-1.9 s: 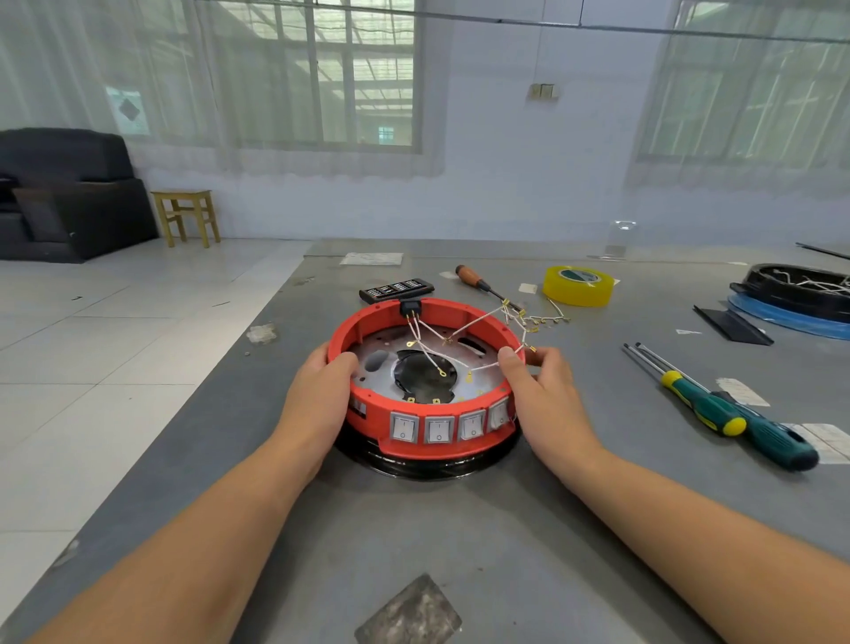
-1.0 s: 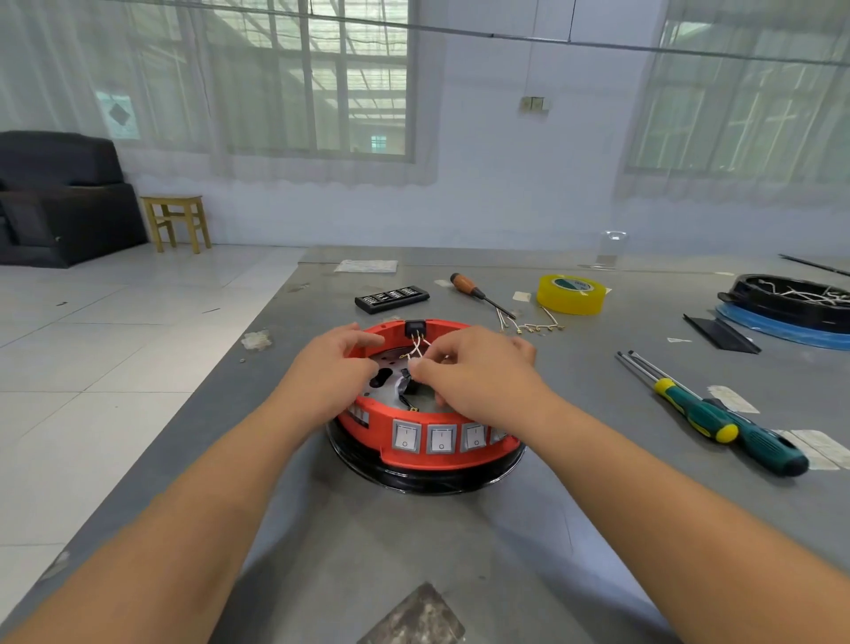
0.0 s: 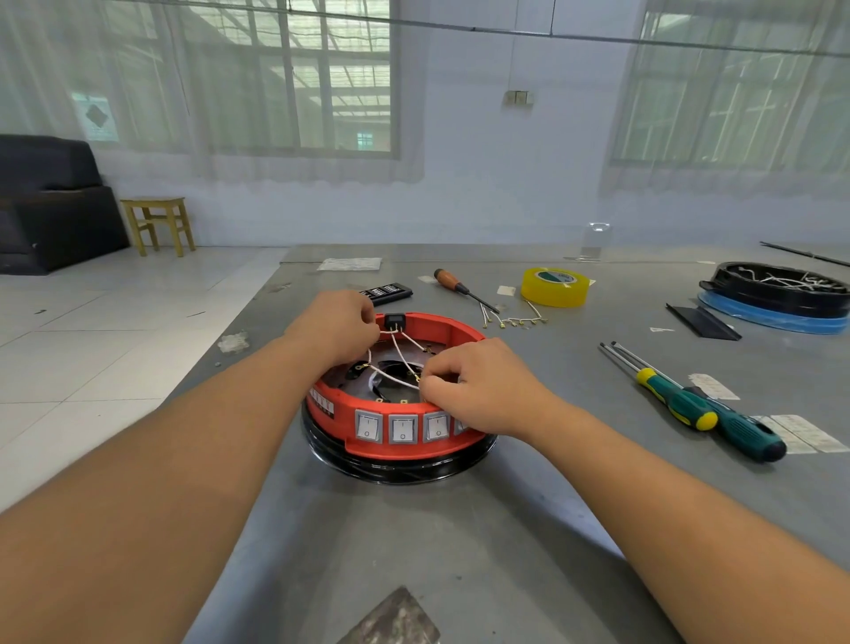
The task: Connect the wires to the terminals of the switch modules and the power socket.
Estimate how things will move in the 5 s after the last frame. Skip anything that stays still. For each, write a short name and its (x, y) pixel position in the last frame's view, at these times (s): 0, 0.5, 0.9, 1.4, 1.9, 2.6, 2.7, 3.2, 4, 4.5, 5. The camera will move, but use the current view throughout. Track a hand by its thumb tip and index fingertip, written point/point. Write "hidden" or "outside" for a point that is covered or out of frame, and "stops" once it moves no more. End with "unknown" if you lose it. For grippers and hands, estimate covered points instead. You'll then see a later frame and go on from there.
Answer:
white wire harness with brass terminals: (394, 359) (394, 359) (391, 356) (377, 364) (377, 365) (386, 356) (391, 357) stops
left hand: (369, 327)/(372, 334) (367, 323)/(365, 328) (371, 326)/(378, 328) (346, 333)/(320, 302) (327, 363)/(317, 388) (379, 357)/(392, 371) (369, 360)/(386, 372) (359, 362)/(389, 369) (365, 359)/(373, 370) (363, 356)/(376, 374) (372, 357)/(390, 362)
right hand: (425, 376)/(427, 404) (422, 379)/(415, 403) (401, 373)/(390, 378) (409, 362)/(379, 361) (423, 374)/(386, 376) (397, 363)/(384, 336) (410, 352)/(390, 327) (425, 356)/(398, 362) (410, 363)/(408, 366) (433, 329)/(413, 329) (410, 337)/(426, 363)

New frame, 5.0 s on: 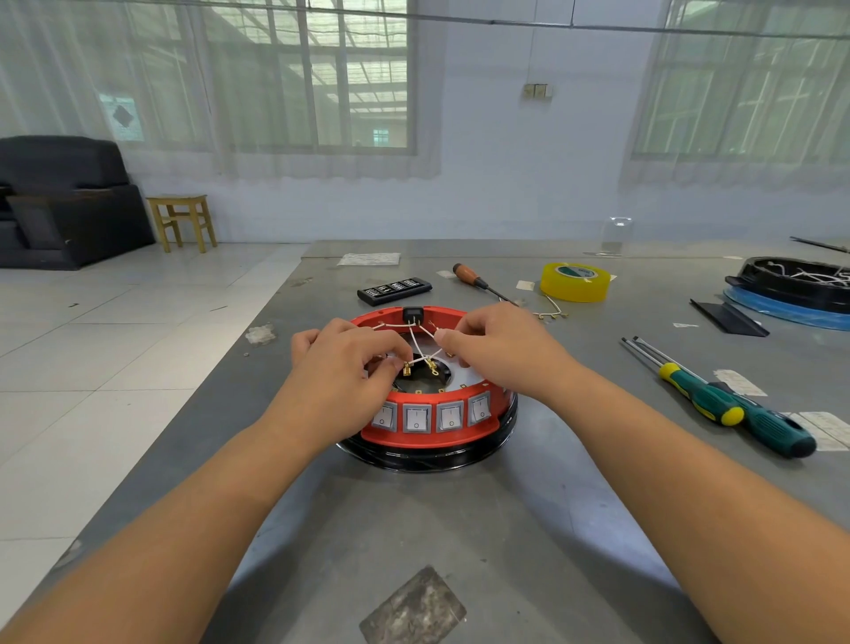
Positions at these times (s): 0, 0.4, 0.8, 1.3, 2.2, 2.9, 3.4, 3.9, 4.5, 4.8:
round red and black cooker base with switches: (421, 386) (421, 386) (421, 386) (421, 386) (421, 386) (426, 352) (434, 312) (446, 301) (452, 302) (458, 304)
white wire harness with brass terminals: (420, 348) (417, 349) (416, 350) (417, 351) (411, 353) (413, 322) (429, 296) (448, 312) (447, 312) (441, 312)
left hand: (397, 347)/(414, 352) (394, 346)/(409, 351) (392, 344)/(405, 353) (394, 347)/(405, 364) (356, 350)/(308, 315) (380, 348)/(371, 328) (387, 357)/(352, 327) (413, 382)/(356, 324) stops
right hand: (434, 328)/(449, 354) (431, 350)/(434, 352) (437, 353)/(442, 362) (440, 358)/(445, 366) (449, 350)/(450, 355) (459, 334)/(457, 339) (478, 342)/(461, 325) (467, 361)/(462, 357) (455, 365)/(452, 368) (448, 355)/(443, 362)

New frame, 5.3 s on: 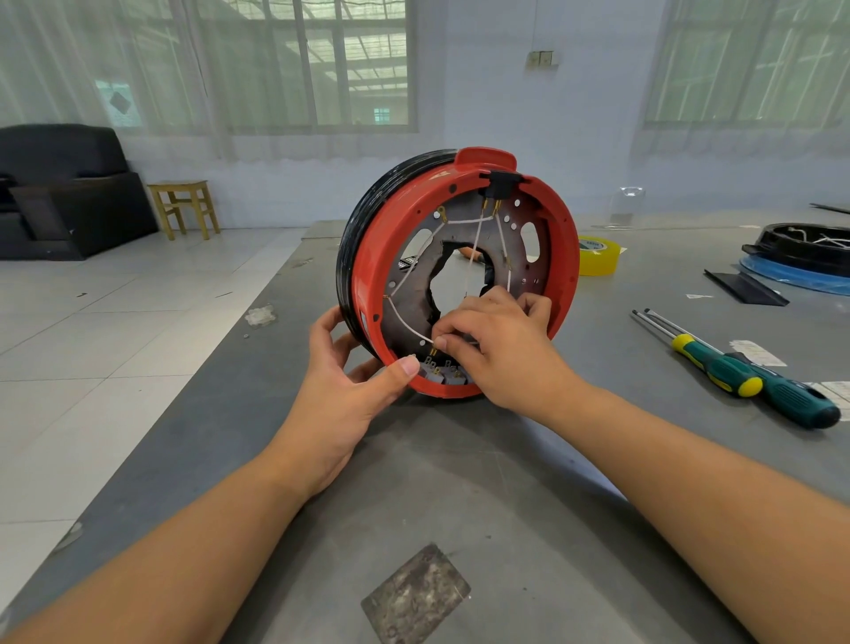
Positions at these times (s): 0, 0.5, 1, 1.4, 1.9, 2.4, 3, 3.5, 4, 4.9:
left hand: (415, 363)/(363, 302) (413, 365)/(362, 305) (411, 366)/(362, 302) (406, 369)/(368, 302) (402, 364)/(369, 302) (396, 346)/(365, 292) (392, 343)/(353, 289) (397, 347)/(357, 289) stops
right hand: (441, 331)/(437, 340) (436, 332)/(434, 340) (434, 333)/(430, 341) (431, 338)/(426, 344) (424, 342)/(420, 345) (445, 332)/(438, 333) (439, 348)/(439, 350) (441, 338)/(442, 344) stops

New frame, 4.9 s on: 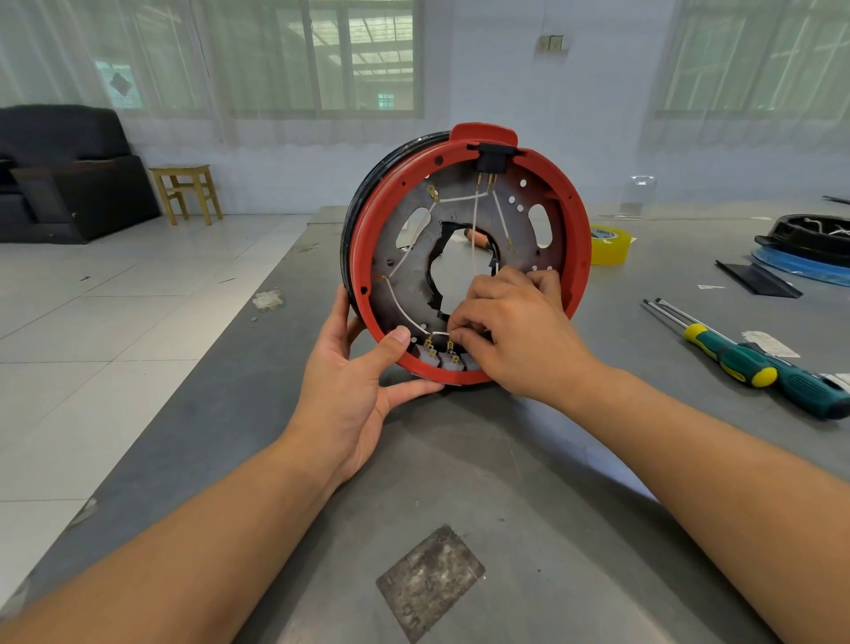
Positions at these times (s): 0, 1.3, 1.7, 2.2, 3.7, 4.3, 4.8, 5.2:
round red and black cooker base with switches: (466, 255) (434, 249) (442, 250) (448, 251) (459, 259) stops
white wire harness with brass terminals: (442, 270) (418, 264) (425, 262) (429, 260) (444, 272) stops
left hand: (410, 336)/(368, 279) (379, 315)/(359, 286) (390, 311)/(360, 293) (424, 345)/(431, 357) (434, 361)/(432, 358) stops
right hand: (458, 323)/(453, 331) (450, 383)/(467, 333) (453, 372)/(470, 346) (445, 370)/(462, 350) (451, 330)/(446, 335) (446, 326)/(444, 330) (448, 329)/(444, 333) (446, 333)/(441, 338)

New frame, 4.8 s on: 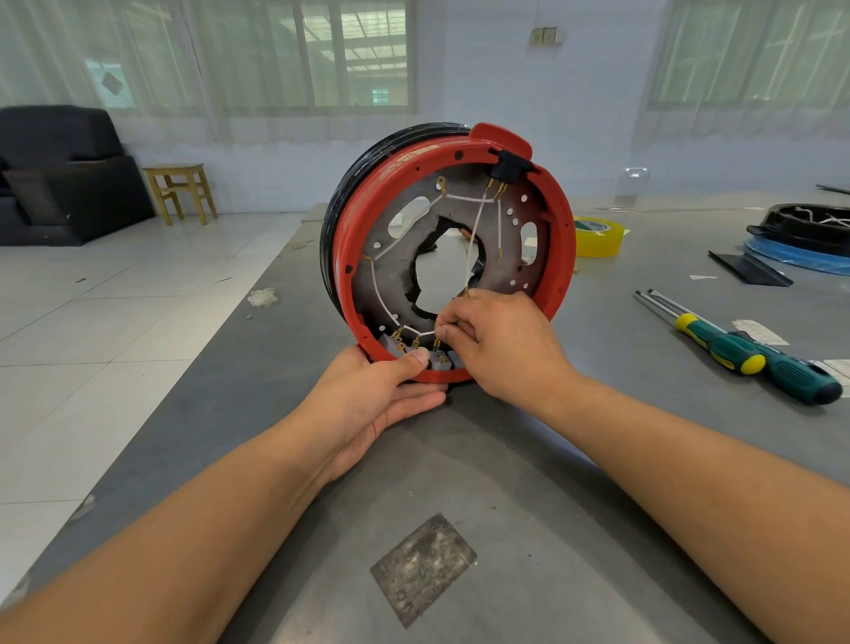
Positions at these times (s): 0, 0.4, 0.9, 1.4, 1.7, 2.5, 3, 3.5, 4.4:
round red and black cooker base with switches: (449, 254) (449, 255) (437, 249) (426, 248) (430, 248) (428, 250) (450, 252) stops
white wire harness with brass terminals: (433, 267) (433, 267) (424, 262) (406, 259) (410, 259) (412, 261) (434, 268) stops
left hand: (427, 356)/(432, 352) (426, 355)/(429, 350) (411, 339)/(401, 338) (386, 318)/(390, 331) (395, 320)/(385, 328) (416, 354)/(419, 346) (427, 357)/(400, 336) (428, 358)/(401, 330) (429, 363)/(403, 327)
right hand: (440, 323)/(437, 326) (438, 327)/(434, 332) (458, 326)/(453, 325) (439, 361)/(456, 349) (440, 364)/(454, 352) (434, 349)/(442, 341) (435, 334)/(431, 329) (441, 329)/(437, 334) (440, 324)/(428, 329)

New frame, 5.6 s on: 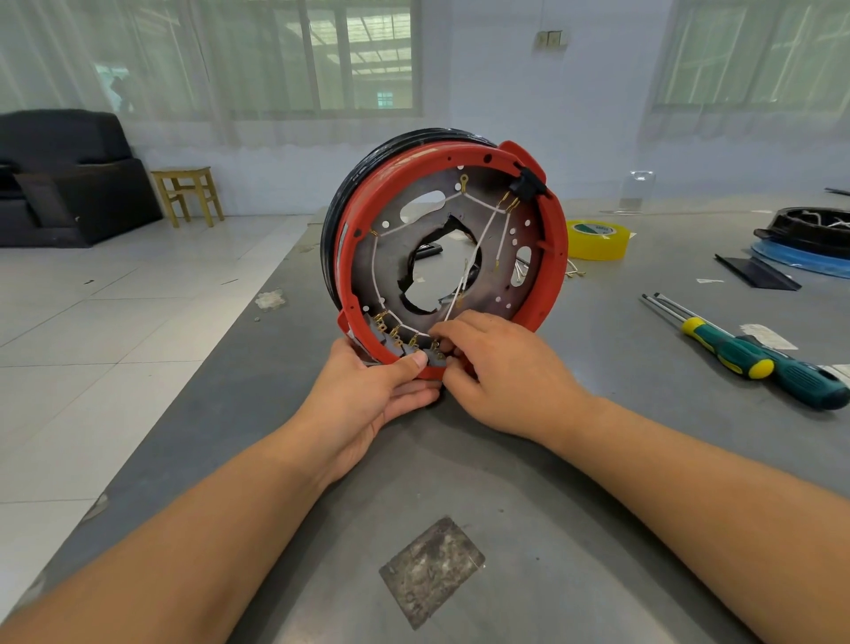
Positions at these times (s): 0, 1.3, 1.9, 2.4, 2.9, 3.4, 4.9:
round red and black cooker base with switches: (445, 254) (442, 301) (449, 335) (447, 341) stops
white wire harness with brass terminals: (432, 267) (423, 276) (433, 301) (433, 307) stops
left hand: (426, 356)/(420, 338) (408, 315)/(413, 358) (352, 292)/(346, 321) (412, 352)/(415, 335) (407, 351)/(415, 345) (402, 353)/(410, 331) (418, 361)/(420, 342)
right hand: (453, 360)/(435, 331) (456, 347)/(449, 330) (467, 344)/(464, 346) (472, 346)/(465, 345) (468, 360)/(470, 348) (505, 346)/(490, 344) (503, 351)/(486, 336)

